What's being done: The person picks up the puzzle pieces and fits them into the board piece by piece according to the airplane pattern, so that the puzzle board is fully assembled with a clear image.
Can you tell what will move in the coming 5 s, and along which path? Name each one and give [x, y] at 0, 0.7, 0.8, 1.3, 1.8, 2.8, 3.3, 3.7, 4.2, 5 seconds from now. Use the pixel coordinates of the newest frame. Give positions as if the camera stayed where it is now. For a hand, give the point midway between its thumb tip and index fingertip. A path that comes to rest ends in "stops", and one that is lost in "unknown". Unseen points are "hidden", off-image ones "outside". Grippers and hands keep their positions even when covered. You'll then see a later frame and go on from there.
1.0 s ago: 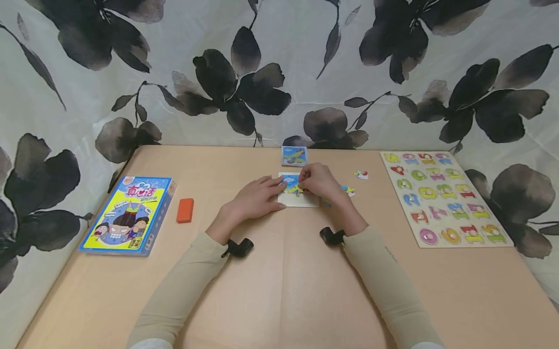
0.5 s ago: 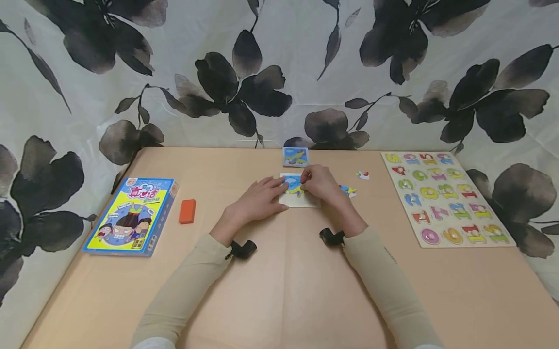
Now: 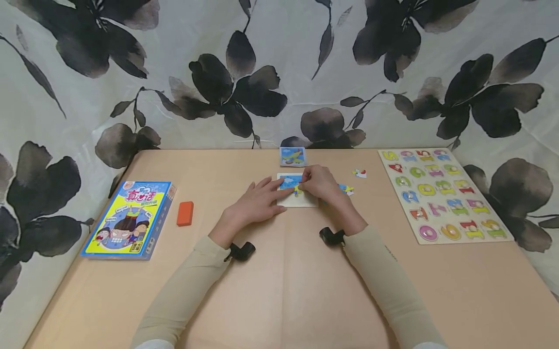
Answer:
mostly blue puzzle piece: [343, 187] [341, 187] [340, 187] [339, 188] [334, 187] [305, 185] [304, 186] stops
right hand: [299, 186] [308, 183] [314, 180] [335, 186] [335, 182] [307, 186] [306, 187] [307, 189] [306, 188] [344, 188]

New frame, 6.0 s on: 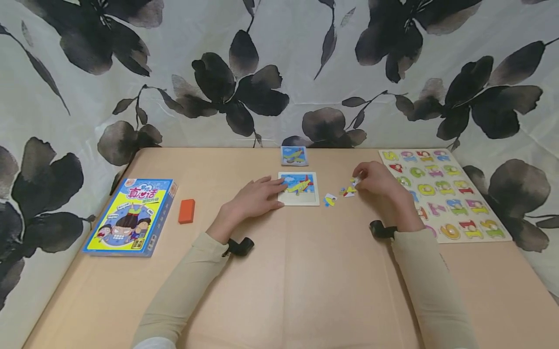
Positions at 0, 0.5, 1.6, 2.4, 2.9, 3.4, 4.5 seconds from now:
white and red puzzle piece: [355, 181] [343, 180] [292, 195] [289, 197] stops
yellow and white puzzle piece: [349, 192] [349, 192] [349, 192] [349, 192] [346, 193] [343, 193] [311, 190]
right hand: [355, 181] [344, 175] [291, 194] [290, 196] [312, 190] [344, 193] [311, 187]

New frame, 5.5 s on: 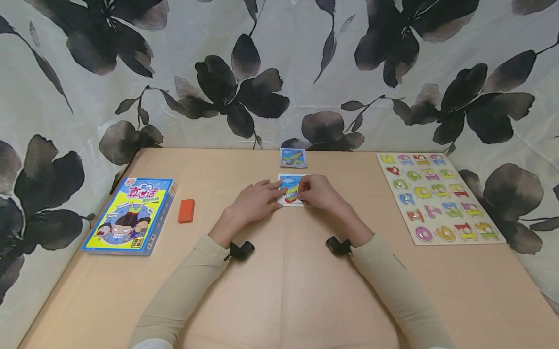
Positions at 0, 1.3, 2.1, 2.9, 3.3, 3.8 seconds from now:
blue, yellow and white puzzle piece: hidden [331, 206] [336, 209] [318, 197] [311, 195] [308, 197]
right hand: [296, 196] [327, 205] [337, 210] [316, 193] [309, 191] [308, 193]

